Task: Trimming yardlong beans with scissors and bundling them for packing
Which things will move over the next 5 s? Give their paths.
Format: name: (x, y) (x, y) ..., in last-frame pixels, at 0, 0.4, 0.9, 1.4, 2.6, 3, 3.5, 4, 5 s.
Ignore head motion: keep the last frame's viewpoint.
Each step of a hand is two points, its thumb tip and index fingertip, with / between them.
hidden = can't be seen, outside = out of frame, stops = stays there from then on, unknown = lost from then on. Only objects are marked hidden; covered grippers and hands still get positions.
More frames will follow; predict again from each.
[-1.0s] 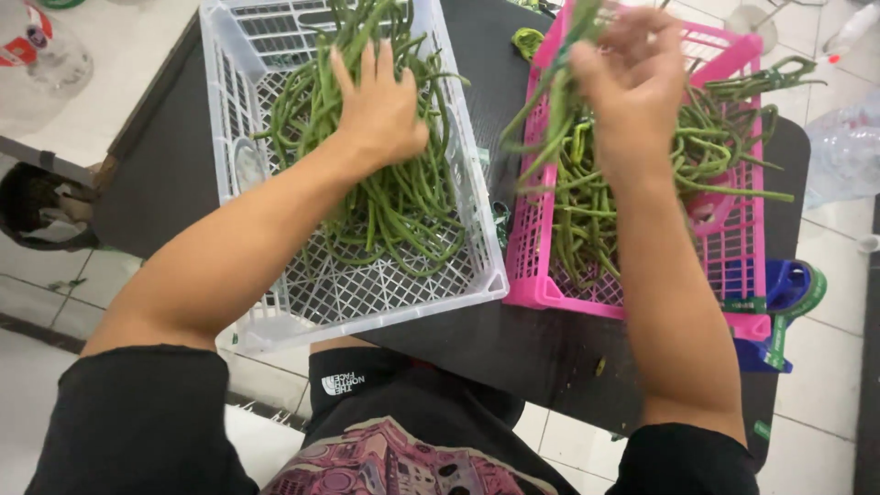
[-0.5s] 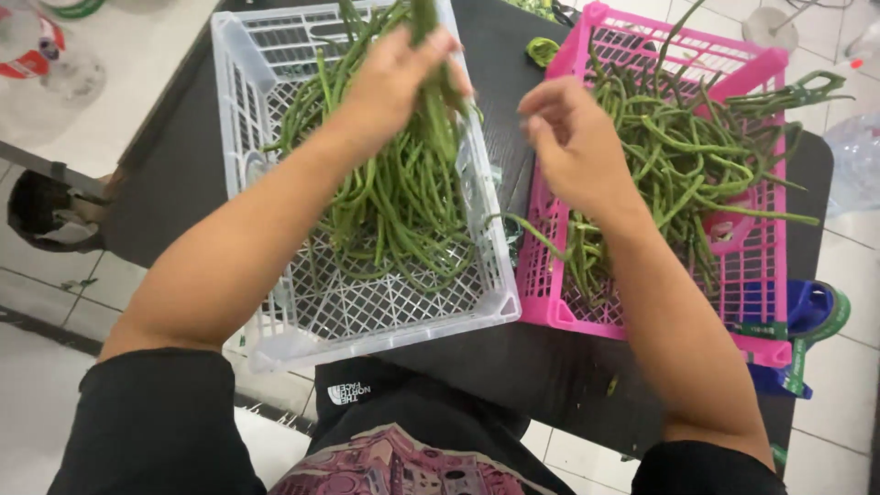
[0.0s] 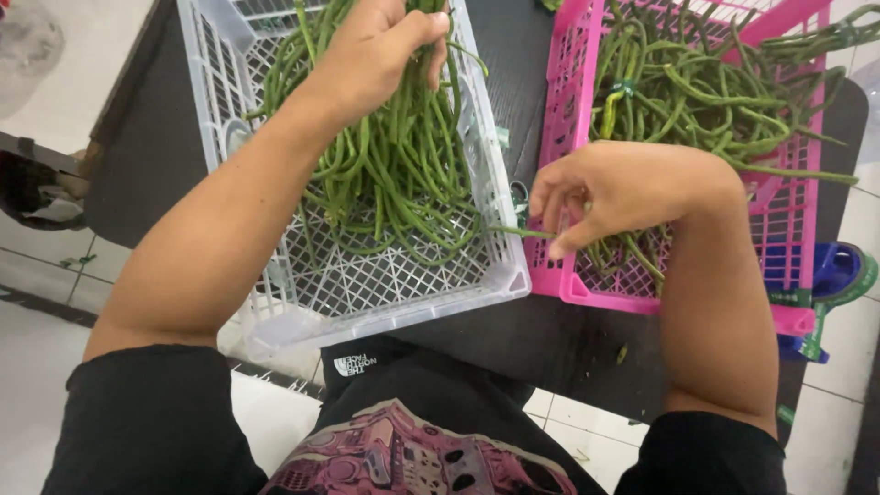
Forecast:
yardlong bean bundle with green tape: (417, 34) (414, 38) (420, 38) (398, 43) (347, 24) (343, 25) (339, 26) (400, 3) outside
dark-handled scissors: (517, 194) (517, 194) (510, 177) (503, 160) (523, 230) (528, 177) (540, 68) (608, 45) (493, 128)
white plastic basket: (357, 158) (357, 158) (357, 158) (345, 160) (323, 159) (330, 160) (330, 161) (358, 157) (358, 157)
left hand: (440, 22)/(463, 10) (441, 6)/(433, 65) (454, 28)/(444, 76) (427, 45)/(435, 6) (376, 23)/outside (376, 17)/(372, 32) outside/(365, 6) (406, 44)/(421, 26) (452, 47)/outside
right hand: (552, 249)/(537, 221) (741, 22)/(764, 47) (546, 158)/(543, 161) (536, 190)/(531, 204) (518, 214)/(504, 194) (527, 210)/(515, 197) (528, 74)/(523, 56) (603, 53)/(617, 57) (496, 163)/(503, 110)

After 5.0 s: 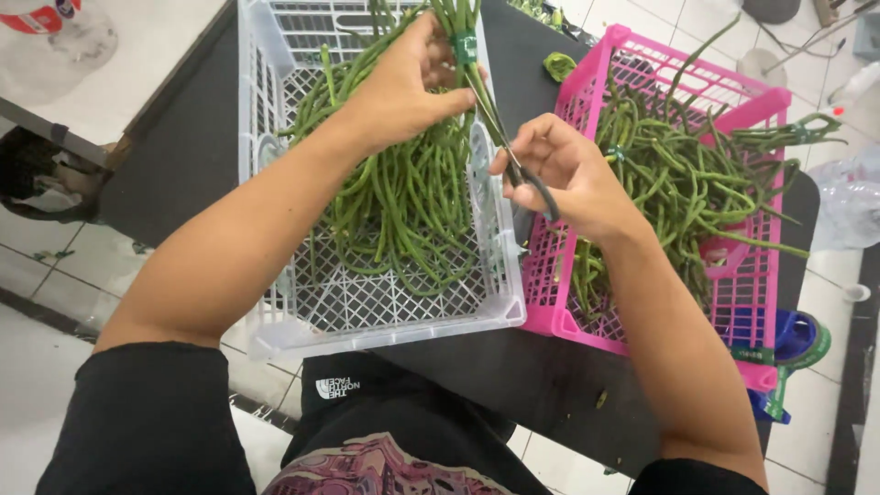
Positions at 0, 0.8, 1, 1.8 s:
yardlong bean bundle with green tape: (465, 49) (469, 36) (464, 30) (478, 51)
dark-handled scissors: (513, 162) (510, 166) (512, 167) (517, 131)
left hand: (479, 95)/(470, 32) (470, 51)/(487, 24) (462, 45)/(482, 22) (481, 73)/(500, 46)
right hand: (511, 192)/(520, 150) (496, 178)/(511, 142) (497, 185)/(510, 142) (504, 171)/(565, 114)

